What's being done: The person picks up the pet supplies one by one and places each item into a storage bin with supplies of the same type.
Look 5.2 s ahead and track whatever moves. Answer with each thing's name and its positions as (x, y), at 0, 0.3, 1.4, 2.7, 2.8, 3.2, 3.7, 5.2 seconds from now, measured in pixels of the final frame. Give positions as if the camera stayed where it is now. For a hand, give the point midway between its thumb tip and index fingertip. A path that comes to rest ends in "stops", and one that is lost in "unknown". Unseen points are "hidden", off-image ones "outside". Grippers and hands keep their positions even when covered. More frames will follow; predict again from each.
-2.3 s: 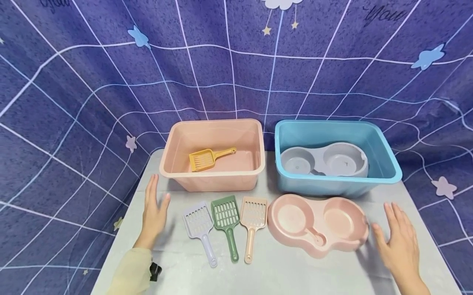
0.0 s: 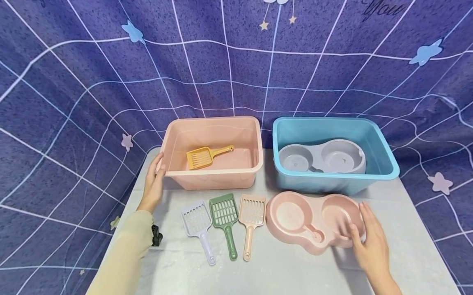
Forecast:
right hand: (351, 213) (345, 214) (305, 222) (266, 230) (262, 232) (254, 236) (252, 236) (246, 236)

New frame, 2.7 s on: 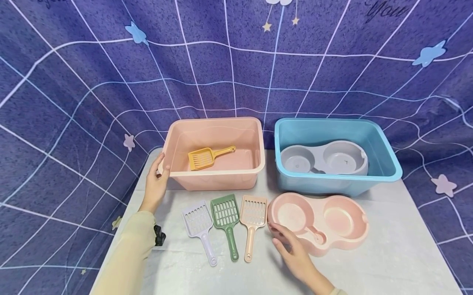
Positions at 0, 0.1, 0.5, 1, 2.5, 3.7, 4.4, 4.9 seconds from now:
right hand: (267, 231) (264, 233) (256, 237) (254, 237) (247, 237) (252, 235) stops

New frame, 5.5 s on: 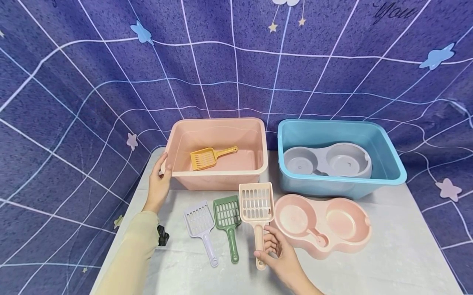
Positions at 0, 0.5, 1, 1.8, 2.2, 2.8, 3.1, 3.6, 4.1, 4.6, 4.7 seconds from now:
peach-pink litter scoop: (257, 219) (256, 216) (252, 206) (252, 183) (249, 179) (249, 173) (248, 171) (248, 164) (246, 158) (244, 153) (244, 152)
right hand: (254, 239) (253, 236) (249, 226) (248, 202) (246, 197) (245, 189) (246, 187) (245, 179) (242, 174) (241, 168) (241, 167)

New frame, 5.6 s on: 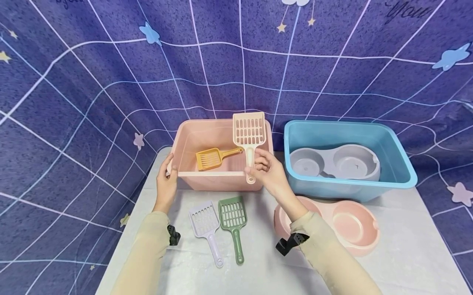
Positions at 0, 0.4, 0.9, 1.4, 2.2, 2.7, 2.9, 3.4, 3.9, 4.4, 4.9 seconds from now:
peach-pink litter scoop: (250, 144) (251, 142) (250, 139) (251, 140) (250, 142) (247, 147) (231, 169) stops
right hand: (246, 159) (247, 156) (248, 152) (249, 151) (249, 152) (250, 152) (250, 153) (250, 152) (249, 156) (250, 163) (249, 171)

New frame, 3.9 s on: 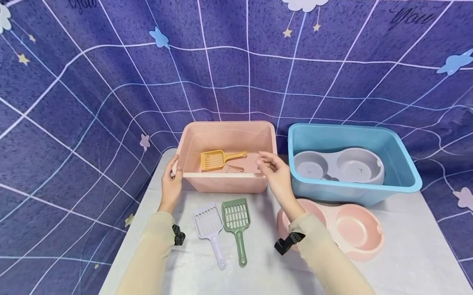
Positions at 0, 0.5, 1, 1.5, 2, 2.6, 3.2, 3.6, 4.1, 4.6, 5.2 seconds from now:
right hand: (253, 157) (254, 164) (253, 172) (252, 184) (252, 192) (251, 206) (250, 217) (249, 223) (245, 233) (242, 240) (237, 241)

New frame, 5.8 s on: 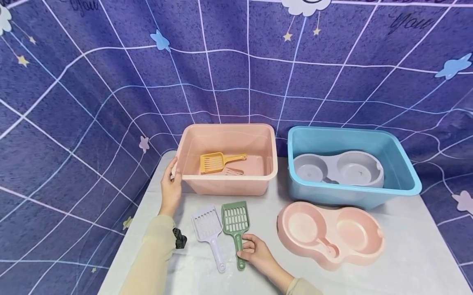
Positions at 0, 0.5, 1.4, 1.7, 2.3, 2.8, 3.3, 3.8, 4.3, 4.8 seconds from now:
green litter scoop: (236, 231) (237, 231) (241, 229) (242, 228) (243, 225) (242, 223) (241, 222) (242, 220) (245, 217) (247, 213)
right hand: (235, 245) (235, 246) (238, 243) (239, 242) (240, 241) (239, 242) (238, 242) (239, 240) (240, 237) (242, 232)

